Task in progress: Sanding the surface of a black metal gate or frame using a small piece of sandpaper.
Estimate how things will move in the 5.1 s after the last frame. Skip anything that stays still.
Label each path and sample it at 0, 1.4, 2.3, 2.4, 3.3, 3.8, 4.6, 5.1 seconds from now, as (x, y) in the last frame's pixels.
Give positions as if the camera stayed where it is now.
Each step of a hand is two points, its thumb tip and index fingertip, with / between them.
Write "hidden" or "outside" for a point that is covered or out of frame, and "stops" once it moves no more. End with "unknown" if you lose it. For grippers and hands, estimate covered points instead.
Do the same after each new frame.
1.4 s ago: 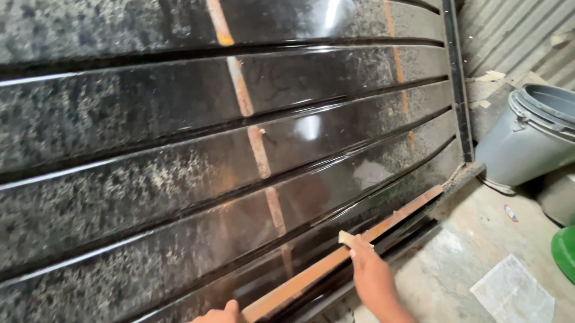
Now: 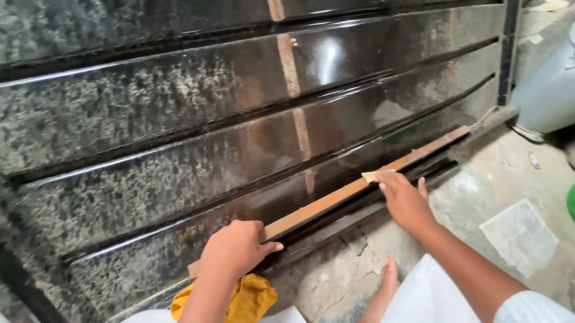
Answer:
small pale yellow sandpaper piece: (373, 176) (386, 175) (379, 175) (356, 193) (376, 174) (369, 178) (372, 180) (358, 187)
left hand: (281, 248)/(258, 238) (278, 253)/(255, 244) (278, 256)/(254, 248) stops
right hand: (384, 185)/(378, 177) (397, 189)/(389, 177) (387, 186)/(382, 176) (368, 207)/(358, 191) (388, 183)/(380, 177) (381, 185)/(375, 183) (384, 183)/(377, 179) (373, 193)/(367, 188)

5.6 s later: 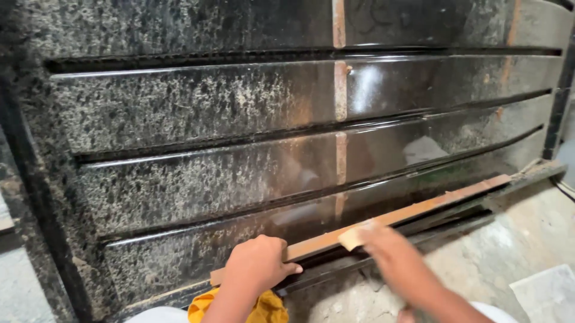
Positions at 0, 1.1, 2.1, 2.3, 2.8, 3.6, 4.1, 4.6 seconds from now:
small pale yellow sandpaper piece: (354, 236) (378, 213) (361, 228) (362, 228) (381, 216) (405, 208) (399, 208) (399, 210)
right hand: (370, 246)/(362, 234) (389, 222)/(381, 215) (376, 239)/(369, 228) (375, 240)/(371, 229) (397, 228)/(392, 221) (414, 217)/(409, 208) (408, 217)/(403, 208) (414, 221)/(405, 212)

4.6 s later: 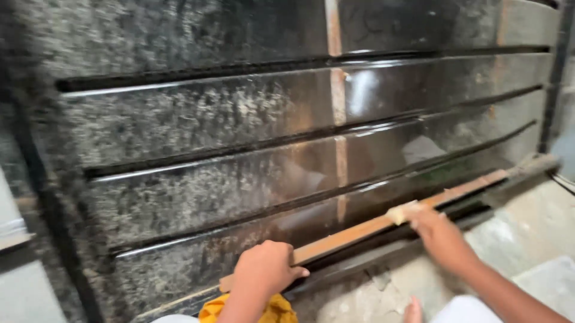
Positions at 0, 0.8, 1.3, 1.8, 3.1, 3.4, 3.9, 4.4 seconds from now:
small pale yellow sandpaper piece: (402, 213) (409, 219) (443, 200) (442, 197) (425, 206) (433, 207) (450, 192) (428, 205)
right hand: (416, 224)/(407, 214) (421, 233)/(410, 218) (452, 210)/(449, 200) (454, 207)/(449, 199) (439, 219)/(432, 206) (447, 222)/(435, 208) (461, 202)/(455, 193) (443, 216)/(435, 205)

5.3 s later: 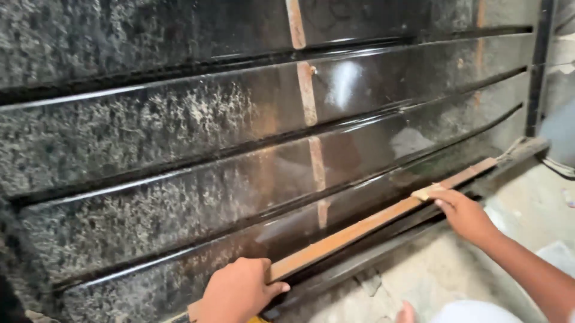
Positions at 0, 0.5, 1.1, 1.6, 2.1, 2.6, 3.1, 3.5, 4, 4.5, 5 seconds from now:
small pale yellow sandpaper piece: (426, 192) (351, 252) (354, 236) (382, 215) (410, 210) (399, 214) (403, 209) (429, 203) (411, 212) (383, 225) (356, 244)
right hand: (438, 201)/(431, 191) (381, 245)/(373, 234) (381, 236)/(375, 230) (404, 226)/(393, 218) (426, 222)/(419, 211) (416, 229)/(404, 212) (420, 218)/(407, 200) (437, 208)/(430, 195) (427, 222)/(420, 210) (398, 238)/(387, 224) (384, 248)/(369, 235)

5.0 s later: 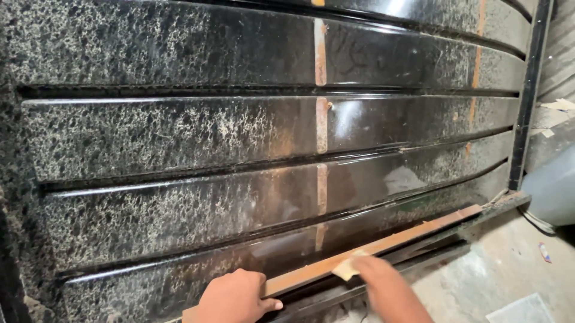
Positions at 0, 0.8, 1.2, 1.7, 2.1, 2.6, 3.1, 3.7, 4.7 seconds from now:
small pale yellow sandpaper piece: (348, 266) (346, 262) (335, 268) (339, 268) (337, 264) (336, 258) (337, 257) (395, 233) (374, 250)
left hand: (279, 309)/(254, 296) (282, 307)/(256, 296) (284, 308)/(259, 297) (285, 307)/(260, 297) (282, 306)/(257, 293) (284, 306)/(256, 297) (285, 305)/(258, 297) (285, 304)/(259, 292) (290, 301)/(262, 291)
right hand: (374, 272)/(361, 259) (370, 276)/(353, 256) (364, 278)/(344, 258) (367, 280)/(337, 257) (364, 279)/(339, 258) (363, 280)/(336, 254) (361, 279)/(339, 258) (412, 243)/(401, 230) (398, 261)/(379, 244)

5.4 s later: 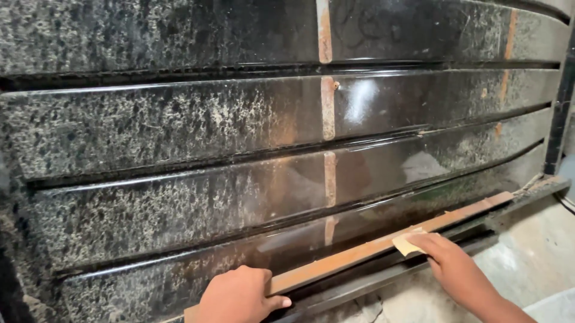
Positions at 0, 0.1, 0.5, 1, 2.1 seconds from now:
small pale yellow sandpaper piece: (407, 242) (417, 232) (405, 237) (432, 223) (422, 227)
right hand: (431, 258)/(411, 237) (441, 241)/(425, 226) (434, 244)/(415, 229) (454, 232)/(437, 219) (448, 234)/(429, 221)

